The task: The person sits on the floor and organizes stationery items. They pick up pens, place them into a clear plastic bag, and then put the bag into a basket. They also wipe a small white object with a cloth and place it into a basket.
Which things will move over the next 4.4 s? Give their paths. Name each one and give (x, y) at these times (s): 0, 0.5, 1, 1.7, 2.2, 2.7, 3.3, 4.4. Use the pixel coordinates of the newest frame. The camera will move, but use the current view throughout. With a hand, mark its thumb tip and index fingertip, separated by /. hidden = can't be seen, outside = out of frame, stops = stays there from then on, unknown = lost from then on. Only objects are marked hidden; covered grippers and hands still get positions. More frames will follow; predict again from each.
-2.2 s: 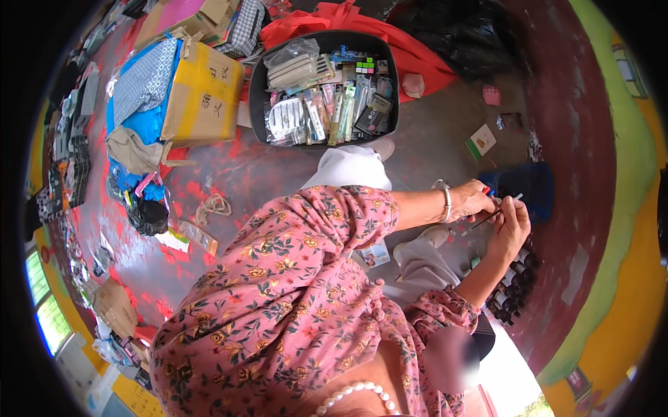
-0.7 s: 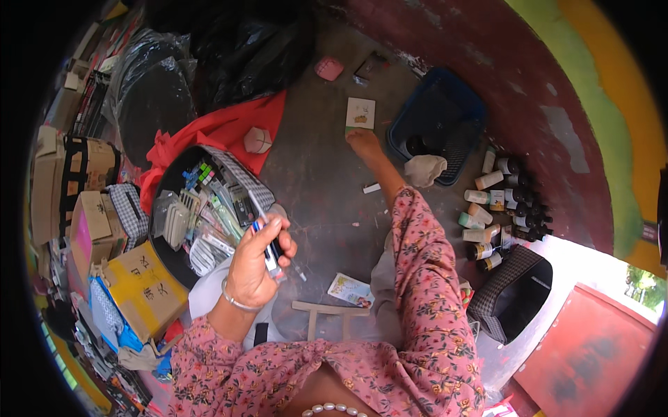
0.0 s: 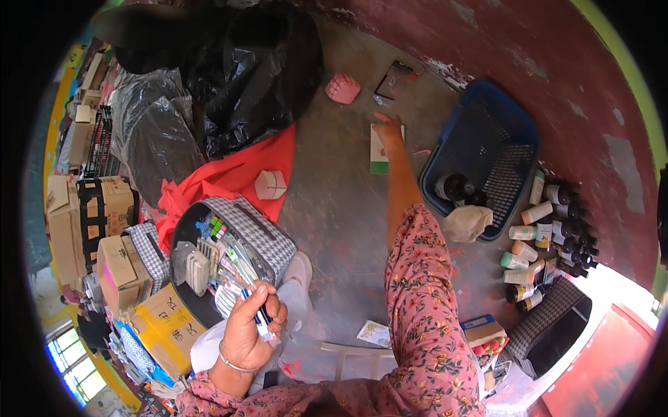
clear plastic bag: (394, 82) (385, 88) (318, 214) (303, 375) (338, 357) (361, 312) (289, 323) (357, 363)
bunch of blue pens: (257, 309) (256, 293) (246, 318) (277, 346) (309, 336) (300, 343) (286, 330) (361, 349)
thin gray pen: (248, 292) hidden hidden (284, 351) (311, 354) (311, 342) (296, 334) hidden
small red-capped lead case: (262, 326) (262, 313) (264, 326) (268, 344) (300, 334) (299, 350) (271, 326) (348, 345)
left hand: (262, 287)/(268, 292) (260, 271)/(266, 277) (256, 313)/(263, 289) (303, 355)/(299, 354) (330, 344)/(327, 343) (312, 341)/(327, 333) (310, 337)/(305, 324) (368, 367)/(372, 350)
right hand: (376, 125)/(380, 112) (364, 118)/(371, 111) (338, 189)/(327, 177) (342, 385)/(348, 350) (366, 341)/(360, 326) (415, 324)/(391, 318) (360, 336)/(359, 322) (364, 358)/(365, 352)

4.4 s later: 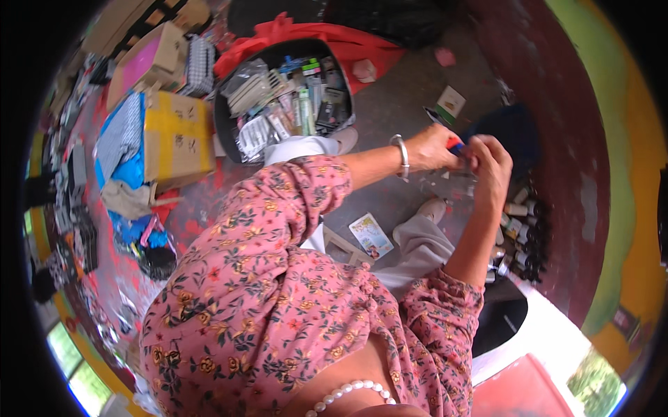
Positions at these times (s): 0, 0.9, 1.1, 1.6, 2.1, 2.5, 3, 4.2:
clear plastic bag: (455, 156) (445, 100) (441, 103) (444, 108) (447, 110) (451, 99) (454, 120) (450, 127)
bunch of blue pens: (459, 149) (412, 90) (405, 101) (410, 98) (434, 108) (440, 117) (442, 118) (439, 140)
thin gray pen: hidden (478, 128) (486, 131) (477, 126) (464, 118) (468, 112) hidden hidden
small red-capped lead case: (452, 144) (403, 87) (396, 88) (401, 90) (425, 105) (435, 115) (435, 116) (424, 150)
left hand: (460, 163)/(460, 157) (432, 96)/(430, 88) (424, 94)/(423, 85) (430, 98)/(427, 88) (452, 122)/(451, 101) (454, 127)/(457, 124) (456, 137)/(458, 133) (456, 122)/(470, 132)
right hand: (476, 140)/(471, 142) (510, 152)/(507, 149) (513, 155)/(512, 152) (506, 151)/(503, 148) (485, 139)/(484, 138) (487, 143)/(481, 137) (481, 154)/(474, 154) (481, 151)/(476, 137)

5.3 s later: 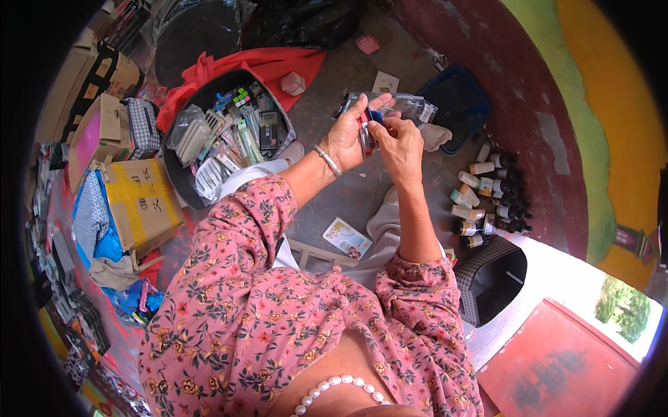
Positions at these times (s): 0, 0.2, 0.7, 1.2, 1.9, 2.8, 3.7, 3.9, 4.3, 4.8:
clear plastic bag: (392, 106) (381, 104) (384, 105) (381, 107) (368, 91) (368, 103) (368, 101) (365, 97) (364, 98) (365, 105)
bunch of blue pens: (374, 117) (381, 116) (389, 115) (427, 114) (405, 136) (399, 128) (413, 126) (407, 128) (397, 139) (404, 130)
small red-capped lead case: (365, 134) (369, 132) (368, 131) (367, 129) (355, 105) (352, 103) (354, 105) (353, 104) (349, 101) (356, 111)
left hand: (363, 93)/(392, 98) (365, 95)/(391, 101) (371, 99)/(391, 100) (380, 117)/(385, 108) (369, 108)/(355, 68) (372, 111)/(364, 74) (383, 121)/(384, 96) (379, 120)/(378, 93) (375, 105)/(375, 96) (377, 114)/(380, 109)
right hand: (375, 125)/(381, 126) (379, 122)/(373, 132) (386, 121)/(385, 124) (425, 119)/(413, 125) (409, 136)/(402, 150) (404, 133)/(400, 148) (414, 133)/(405, 145) (409, 135)/(401, 145) (401, 139)/(394, 151) (410, 133)/(401, 146)

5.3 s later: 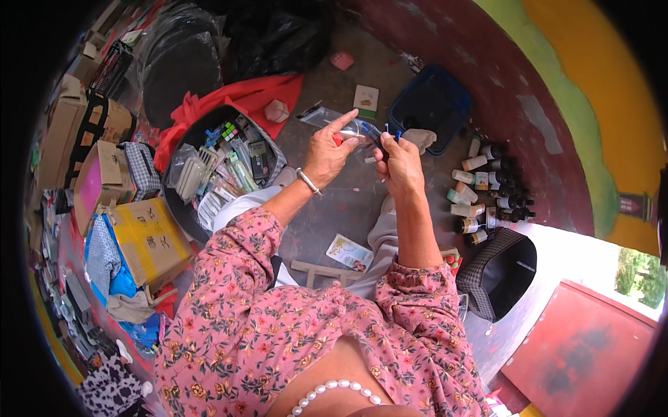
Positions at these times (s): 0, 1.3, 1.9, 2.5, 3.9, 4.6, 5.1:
clear plastic bag: (340, 124) (343, 128) (346, 133) (347, 132) (364, 146) (366, 155) (357, 160)
bunch of blue pens: (376, 136) (371, 134) (359, 130) (353, 131) (365, 142) (359, 145) (351, 150)
small red-capped lead case: (338, 139) (344, 144) (331, 137) (346, 143) (335, 148) (330, 156) (334, 175)
left hand: (357, 141)/(355, 113) (361, 142)/(356, 109) (354, 134)/(340, 106) (365, 146)/(359, 108) (360, 157)/(354, 158) (348, 128)/(363, 137) (353, 134)/(373, 139)
right hand: (384, 136)/(377, 145) (384, 143)/(383, 145) (390, 135)/(383, 141) (377, 144)/(384, 147) (376, 144)/(373, 142) (380, 143)/(369, 146) (369, 144)/(362, 149)

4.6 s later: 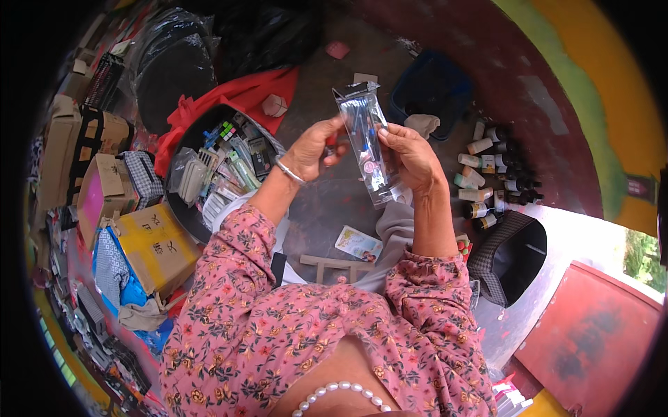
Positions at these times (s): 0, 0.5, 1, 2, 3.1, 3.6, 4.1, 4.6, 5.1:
clear plastic bag: (368, 144) (359, 149) (338, 108) (313, 101) (324, 101) (327, 107) (337, 105) (341, 108) (345, 115)
bunch of blue pens: (360, 133) (353, 139) (330, 107) (303, 102) (311, 99) (315, 105) (323, 103) (326, 107) (328, 117)
small red-capped lead case: (331, 147) (337, 166) (325, 132) (386, 123) (377, 121) (364, 129) (371, 113) (364, 109) (356, 107)
left hand: (347, 117)/(364, 126) (354, 122)/(375, 127) (304, 96)/(324, 83) (297, 91)/(307, 77) (318, 109)/(319, 76) (322, 111)/(320, 83) (339, 112)/(343, 83) (351, 120)/(355, 88) (361, 133)/(370, 99)
right hand: (383, 131)/(371, 134) (371, 132)/(364, 138) (343, 139)/(352, 139) (401, 133)/(394, 136) (396, 129)/(388, 128) (384, 133)/(377, 133) (392, 121)/(390, 118) (383, 118)/(391, 116) (385, 114)/(398, 104)

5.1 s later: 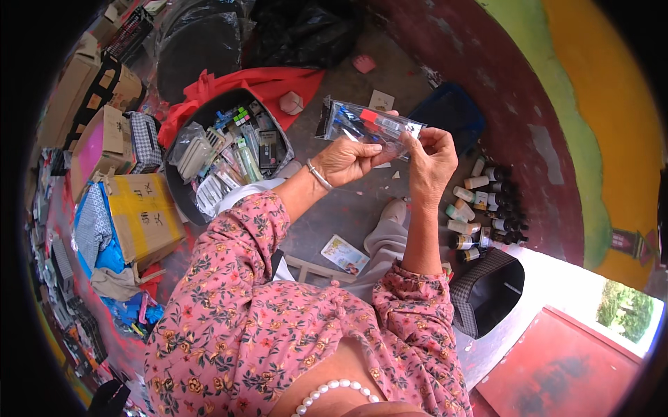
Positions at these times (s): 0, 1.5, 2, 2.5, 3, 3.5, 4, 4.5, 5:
clear plastic bag: (371, 127) (362, 146) (352, 132) (355, 128) (359, 126) (356, 137) (367, 129) stops
bunch of blue pens: (354, 125) (346, 122) (344, 124) (348, 120) (351, 121) (346, 133) (352, 121) (351, 125) (341, 120)
small red-capped lead case: (382, 122) (360, 128) (355, 119) (358, 113) (361, 113) (348, 123) (359, 116) (362, 115) (349, 116)
left hand: (382, 147)/(395, 117) (361, 125)/(376, 118) (364, 128)/(372, 118) (368, 140)/(376, 111) (363, 162)/(385, 113) (354, 114)/(359, 115) (360, 134)/(373, 104) (368, 124)/(375, 104) (351, 111)/(359, 102)
right hand: (409, 134)/(421, 128) (389, 151)/(386, 163) (371, 152)/(370, 164) (372, 162)/(375, 169) (380, 160)/(381, 166) (387, 159)/(388, 163) (408, 145)/(402, 151) (413, 139)/(405, 151) (421, 144)/(407, 146)

